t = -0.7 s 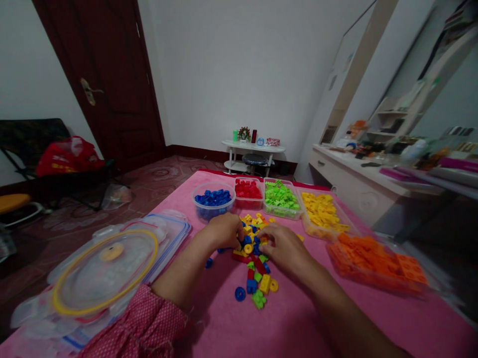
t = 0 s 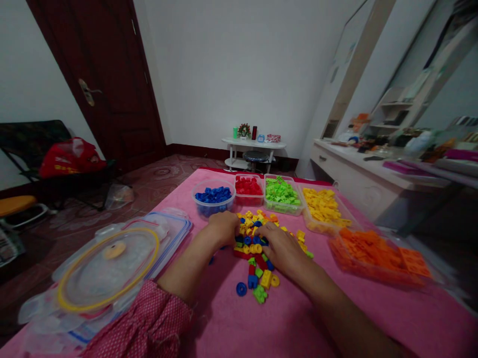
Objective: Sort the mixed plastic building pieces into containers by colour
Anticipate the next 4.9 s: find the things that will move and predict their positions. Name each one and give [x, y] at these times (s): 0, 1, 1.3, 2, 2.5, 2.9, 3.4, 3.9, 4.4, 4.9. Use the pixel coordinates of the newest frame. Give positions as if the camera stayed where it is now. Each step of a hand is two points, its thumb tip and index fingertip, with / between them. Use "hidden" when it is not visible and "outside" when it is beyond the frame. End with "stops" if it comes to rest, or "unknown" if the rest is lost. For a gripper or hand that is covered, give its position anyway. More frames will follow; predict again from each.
handful of blue pieces: hidden [258, 223] [260, 236] [218, 189] hidden hidden hidden hidden hidden hidden
small blue piece: hidden [277, 218] [268, 217] hidden hidden hidden hidden hidden hidden hidden
blue wheel piece: [241, 288] [241, 288] [241, 288] [241, 288] [241, 288] [241, 288] [260, 271] hidden hidden hidden
blue wheel piece: [211, 260] [211, 260] [211, 260] [211, 260] [211, 260] [236, 268] hidden hidden hidden hidden
handful of blue pieces: hidden hidden hidden hidden hidden hidden hidden [290, 234] [279, 245] [290, 234]
left hand: [233, 246]/[238, 238] [260, 219]/[263, 222] [264, 210]/[274, 226] [227, 183]/[231, 184] [229, 182]/[234, 182] [238, 193]/[242, 195] [253, 211]/[256, 216] [271, 298]/[275, 283] [284, 292]/[285, 278] [274, 216]/[278, 230]
right hand: [265, 247]/[254, 237] [274, 221]/[273, 217] [267, 221]/[260, 213] [243, 249]/[232, 242] [216, 249]/[207, 246] [234, 274]/[229, 279] [264, 273]/[257, 273] [287, 237]/[280, 237] [279, 249]/[273, 247] [289, 238]/[282, 236]

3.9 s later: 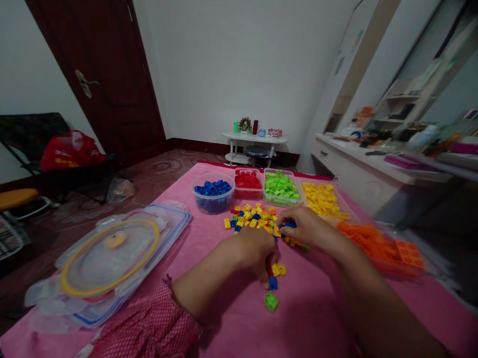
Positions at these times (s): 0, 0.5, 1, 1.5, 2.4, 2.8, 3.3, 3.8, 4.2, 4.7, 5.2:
handful of blue pieces: [288, 226] [277, 237] [287, 226] hidden hidden hidden hidden hidden hidden hidden hidden
blue square brick: hidden hidden [244, 262] [244, 262] [244, 262] [244, 262] [244, 262] [244, 262] [244, 262] [254, 237] hidden
handful of blue pieces: hidden hidden hidden hidden hidden hidden hidden [248, 228] [243, 227] [242, 230] [272, 238]
left hand: [267, 286]/[272, 272] [281, 281]/[281, 268] [272, 208]/[276, 222] unknown
right hand: [285, 229]/[278, 229] [277, 241]/[271, 239] [286, 230]/[279, 228] [271, 209]/[265, 201] [292, 234]/[288, 234] [291, 235]/[288, 236] [278, 247]/[271, 248] [278, 208]/[276, 203] [259, 229]/[252, 224] [267, 211]/[268, 216] [289, 188]/[272, 205]

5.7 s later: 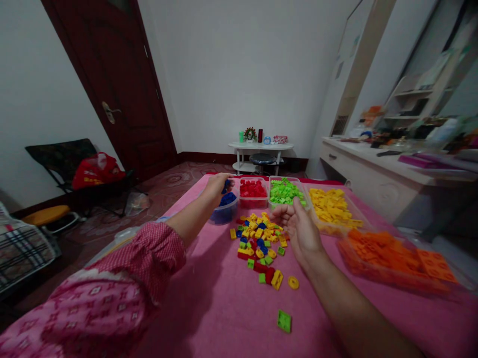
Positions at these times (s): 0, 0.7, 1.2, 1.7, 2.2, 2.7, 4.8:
handful of blue pieces: hidden hidden hidden hidden [253, 238] [266, 230] hidden
left hand: [231, 177]/[234, 177] [247, 222]/[255, 220] [246, 225]/[249, 225] [243, 212]/[243, 224] [234, 233]/[237, 231] [233, 239]/[234, 235] unknown
right hand: [296, 194]/[276, 214] [266, 234]/[255, 222] [259, 232]/[253, 227] [252, 238]/[247, 231] [258, 240]/[249, 237] [269, 233]/[265, 233] [267, 215]/[263, 216]

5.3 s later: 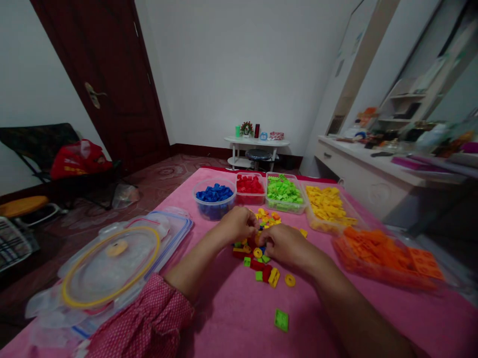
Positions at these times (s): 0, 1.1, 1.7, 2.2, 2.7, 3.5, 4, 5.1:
handful of blue pieces: hidden hidden [275, 213] [227, 194] hidden hidden hidden hidden
left hand: [252, 229]/[257, 230] [235, 240]/[237, 237] [251, 213]/[255, 218] [235, 183]/[239, 185] [253, 204]/[260, 201] [251, 221]/[254, 222] [249, 219]/[253, 223] [240, 246]/[246, 241]
right hand: [271, 247]/[260, 247] [263, 230]/[255, 227] [272, 217]/[267, 215] [284, 200]/[281, 200] [281, 218]/[279, 213] [286, 216]/[288, 227] [267, 224]/[263, 223] [271, 251]/[264, 248]

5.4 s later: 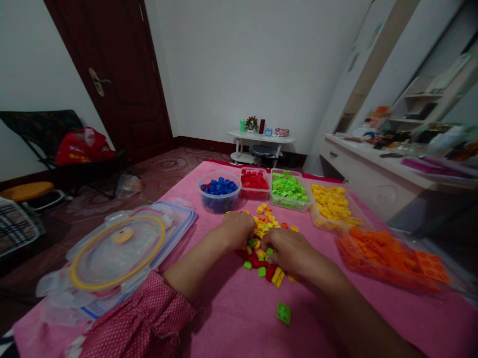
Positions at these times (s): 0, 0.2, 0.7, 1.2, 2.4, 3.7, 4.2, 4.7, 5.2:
green square brick: [283, 313] [283, 313] [283, 313] [283, 313] [283, 313] [283, 313] [283, 313] [289, 288] hidden
handful of green pieces: [270, 253] [271, 257] [265, 226] [254, 247] [290, 183] hidden hidden hidden hidden
handful of green pieces: hidden hidden hidden hidden hidden [277, 252] [288, 266] [285, 292] [278, 219]
left hand: [245, 239]/[250, 239] [244, 241]/[248, 240] [238, 234]/[241, 233] [244, 245]/[241, 236] [256, 203]/[248, 218] [267, 221]/[261, 228] [256, 279]/[262, 282] [265, 266]/[261, 265] [276, 216]/[276, 212]
right hand: [273, 258]/[263, 251] [274, 259]/[269, 256] [262, 232]/[253, 226] [257, 244]/[251, 245] [286, 179]/[289, 181] [279, 259]/[268, 258] [293, 275]/[288, 277] [294, 292]/[284, 295] [281, 221]/[279, 216]

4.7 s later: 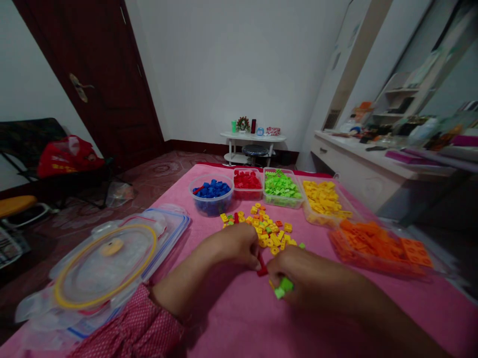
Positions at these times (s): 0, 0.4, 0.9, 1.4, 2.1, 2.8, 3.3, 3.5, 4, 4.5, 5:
handful of green pieces: [280, 291] [271, 218] [281, 219] [277, 186] hidden hidden hidden hidden hidden hidden hidden
handful of green pieces: hidden hidden hidden hidden hidden hidden hidden [285, 233] [268, 217] hidden hidden
left hand: [260, 267]/[256, 266] [268, 215]/[268, 212] [268, 221]/[274, 217] [264, 234]/[265, 215] [245, 229]/[258, 220] [257, 230]/[258, 229] [255, 232]/[256, 232] [256, 228]/[258, 228] [269, 215]/[266, 222] [249, 211]/[250, 215] [256, 230]/[262, 223]
right hand: [288, 290]/[279, 294] [273, 221]/[272, 215] [277, 209]/[280, 208] [273, 182]/[274, 181] [309, 244]/[300, 239] [284, 233]/[282, 237] [294, 252]/[286, 248] [286, 234]/[286, 232] [264, 218]/[264, 209] unknown

